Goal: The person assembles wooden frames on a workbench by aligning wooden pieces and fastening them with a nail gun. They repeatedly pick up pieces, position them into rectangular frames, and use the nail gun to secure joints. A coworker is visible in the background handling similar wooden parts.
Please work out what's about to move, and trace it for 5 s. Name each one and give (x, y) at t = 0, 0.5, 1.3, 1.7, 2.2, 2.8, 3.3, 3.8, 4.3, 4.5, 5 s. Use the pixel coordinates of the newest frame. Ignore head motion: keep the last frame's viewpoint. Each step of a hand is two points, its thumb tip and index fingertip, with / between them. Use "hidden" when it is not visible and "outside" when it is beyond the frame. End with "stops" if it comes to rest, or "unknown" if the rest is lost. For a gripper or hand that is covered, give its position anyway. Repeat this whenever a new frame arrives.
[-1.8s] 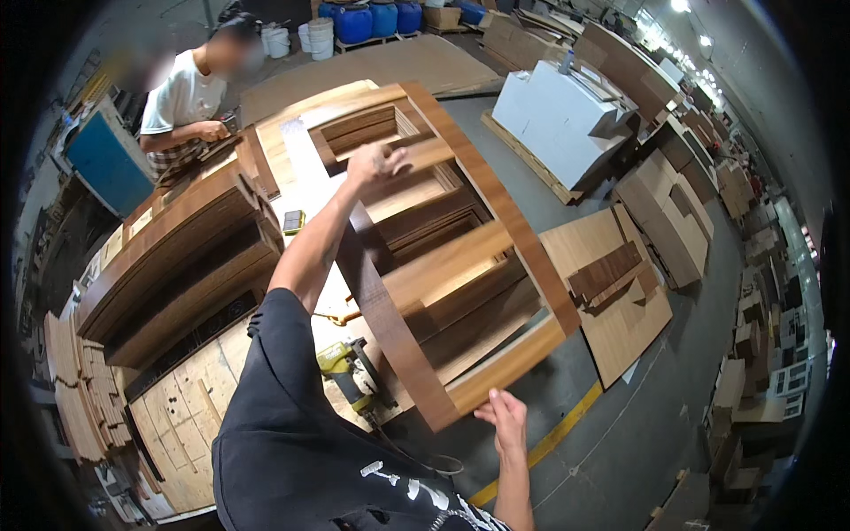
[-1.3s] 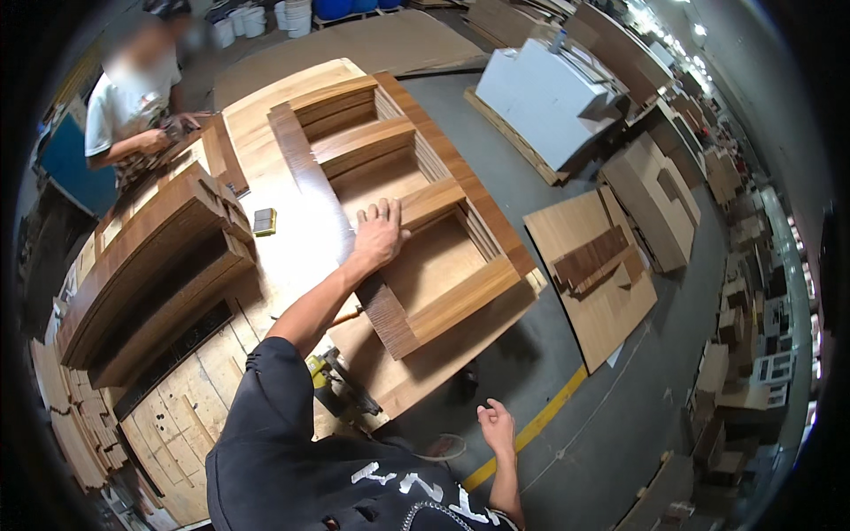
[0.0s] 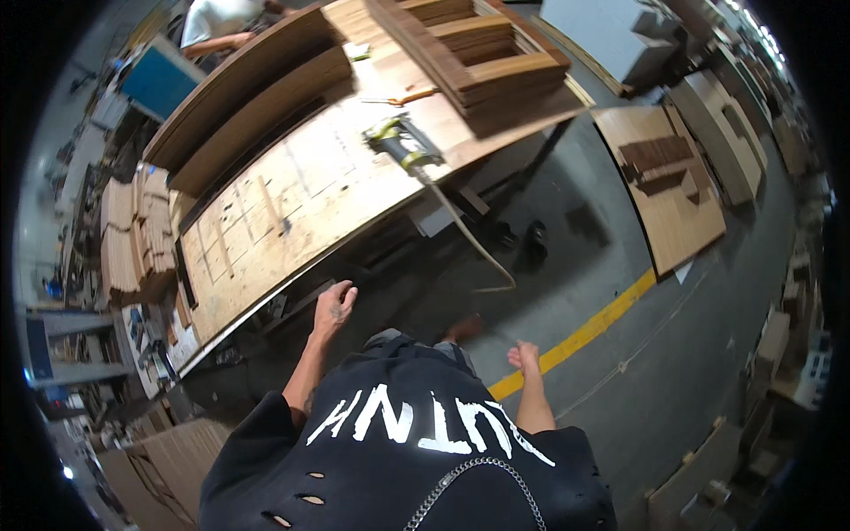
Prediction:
long dark wooden plank: (259, 113) (259, 113) (251, 119) (263, 118) (259, 181) (258, 179) (261, 179) (262, 181) (247, 178) stops
left hand: (355, 290)/(350, 283) (282, 382)/(277, 380) (250, 372)/(249, 375) (245, 345)/(247, 350) (247, 357)/(248, 362) (249, 367)/(247, 371) (221, 376)/(217, 379) (243, 392)/(246, 397) (163, 286)/(163, 295) (158, 276)/(159, 288) (161, 260)/(166, 259)
right hand: (518, 339)/(514, 344) (439, 295)/(441, 298) (296, 90)/(288, 73) (296, 96)/(285, 78) (278, 168)/(269, 146) (272, 169)/(267, 157) (252, 179)/(246, 160) (333, 134)/(340, 103) (303, 153)/(319, 129) (240, 215)/(250, 193) (154, 241)/(161, 232)

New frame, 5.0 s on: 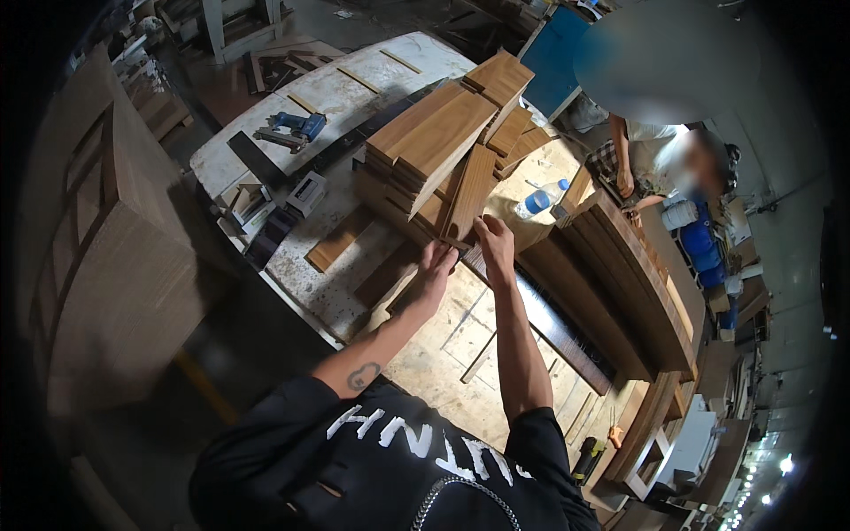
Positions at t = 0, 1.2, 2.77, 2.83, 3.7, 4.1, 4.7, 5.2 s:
short wooden slat: (469, 192) (447, 319) (437, 303) stops
short wooden slat: (465, 202) (358, 321) (502, 353) (502, 352) (508, 352) (496, 359) stops
short wooden slat: hidden hidden hidden hidden (449, 136) (449, 136) (446, 131) (451, 156)
short wooden slat: hidden hidden hidden hidden hidden hidden (443, 138) (451, 164)
short wooden slat: hidden hidden hidden hidden hidden hidden (439, 143) (446, 167)
left hand: (453, 250)/(443, 239) (363, 297)/(367, 306) (384, 302)/(390, 305) (378, 303)/(384, 306) (394, 198)/(370, 161) (443, 220)/(397, 182) (366, 261)/(355, 231) (358, 256)/(373, 249)
right hand: (474, 221)/(479, 218) (414, 356)/(449, 340) (475, 366)/(495, 364) (475, 366)/(493, 364) (479, 352)/(502, 345) (448, 287)/(471, 271) (414, 184)/(458, 142) (434, 194)/(432, 197)

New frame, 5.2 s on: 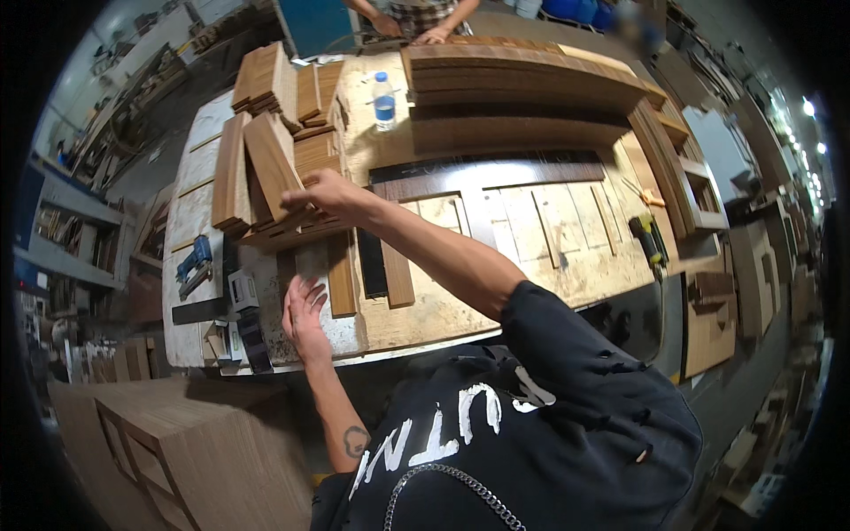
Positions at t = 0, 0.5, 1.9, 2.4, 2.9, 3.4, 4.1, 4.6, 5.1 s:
short wooden slat: (274, 162) (451, 262) (483, 236) stops
short wooden slat: (275, 167) (451, 265) (542, 259) (616, 227) (607, 214) stops
short wooden slat: (276, 173) (433, 273) (520, 270) (491, 286) (470, 304) (411, 239) (312, 199) stops
yellow-green pneumatic nail gun: (648, 240) (648, 240) (648, 240) (648, 240) (648, 240) hidden hidden (641, 242) (676, 208)
left hand: (290, 293)/(300, 275) (445, 254)/(461, 255) (531, 238)/(524, 244) (491, 257)/(496, 262) (466, 277)/(473, 281) (443, 210)/(375, 196) (467, 228)/(451, 215) (624, 245)/(615, 232) (666, 212)/(667, 222)
right hand: (286, 198)/(295, 198) (476, 318)/(477, 273) (563, 281)/(545, 259) (609, 250)/(621, 237) (604, 233)/(608, 221) (597, 265)/(604, 254) (614, 265)/(617, 258) (629, 252)/(642, 230) (680, 197)/(673, 205)

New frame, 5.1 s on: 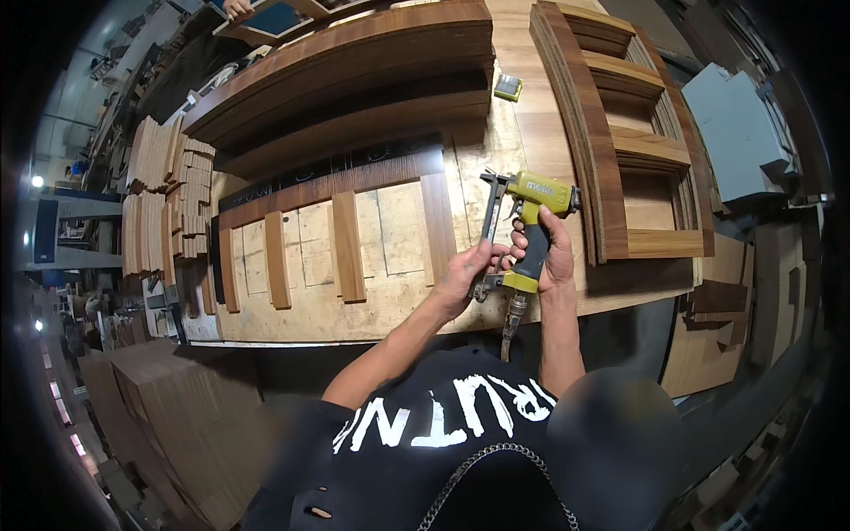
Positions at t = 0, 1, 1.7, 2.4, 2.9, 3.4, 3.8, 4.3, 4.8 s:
yellow-green pneumatic nail gun: (526, 228) (549, 249) (422, 260) (284, 298) (357, 271) (420, 284) (439, 281) (381, 276) (346, 272)
left hand: (483, 240)/(507, 251) (506, 352)/(515, 267) (407, 307)/(394, 281) (262, 363)/(268, 393) (248, 323)/(262, 344) (189, 305)/(190, 309) (180, 319)/(179, 321) (190, 323)/(191, 325) (175, 321)/(178, 321)
right hand: (545, 207)/(520, 223) (582, 230)/(528, 215) (456, 244)/(419, 260) (335, 274)/(320, 288) (369, 249)/(351, 242) (415, 278)/(419, 274) (438, 267)/(432, 269) (392, 264)/(368, 251) (352, 248)/(337, 257)

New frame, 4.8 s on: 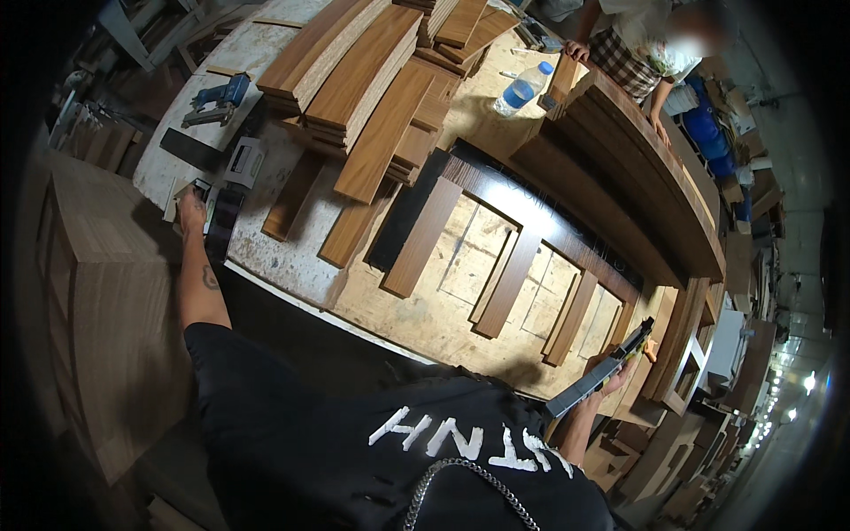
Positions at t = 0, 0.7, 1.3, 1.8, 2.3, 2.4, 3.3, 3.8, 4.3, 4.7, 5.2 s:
yellow-green pneumatic nail gun: (614, 361) (599, 366) (589, 363) (589, 370) (581, 369) (580, 368) (575, 371) (589, 369) (585, 373) (588, 380) (606, 400)
strip of metal staples: hidden (359, 285) (349, 275) (353, 275) (347, 273) (350, 274) (300, 273) (637, 369) (604, 379) (597, 371) (621, 387)
left hand: (190, 192)/(192, 193) (343, 259)/(347, 259) (348, 273)/(325, 257) (367, 290)/(331, 255) (356, 290)/(325, 251) (359, 287)/(328, 251) (305, 266)/(293, 247) (637, 384)/(648, 351) (612, 384)/(621, 358) (585, 435)/(588, 388) (572, 499)/(598, 446)
right hand: (637, 354)/(626, 353) (623, 363)/(609, 369) (615, 362)/(600, 365) (614, 370)/(598, 373) (608, 367)/(593, 368) (608, 366)/(593, 367) (606, 367)/(590, 373) (613, 362)/(604, 349) (610, 367)/(599, 356) (607, 372)/(599, 370) (608, 376)/(594, 377)

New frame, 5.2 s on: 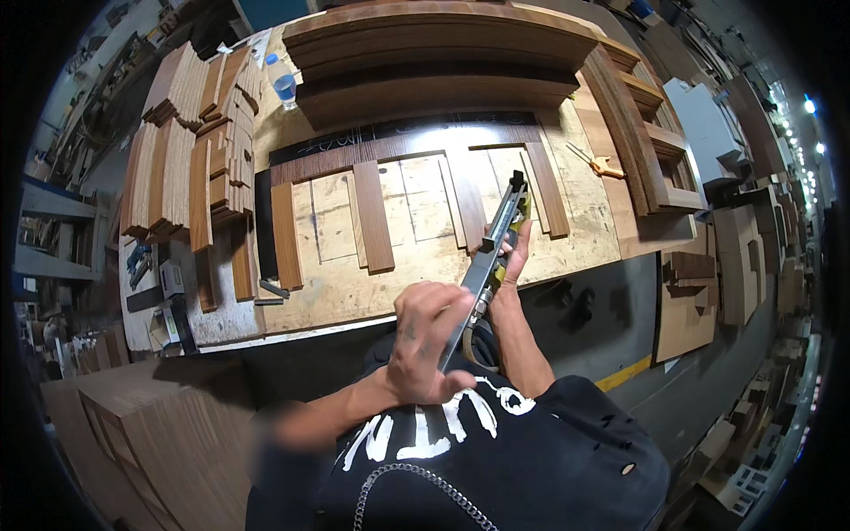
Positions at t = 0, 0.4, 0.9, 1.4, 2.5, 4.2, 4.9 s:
yellow-green pneumatic nail gun: (498, 242) (508, 236) (563, 223) (604, 183) (596, 173) (566, 145) (566, 144)
left hand: (477, 386)/(468, 298) (494, 297)/(469, 236) (586, 203)/(566, 196) (617, 157)/(591, 145) (540, 167)/(511, 164) (540, 161)/(523, 154) (544, 160)/(523, 158)
right hand: (532, 220)/(505, 232) (539, 221)/(498, 209) (572, 220)/(553, 223) (620, 181)/(605, 182) (604, 182)/(600, 180) (577, 157)/(573, 153) (575, 157)/(569, 149)

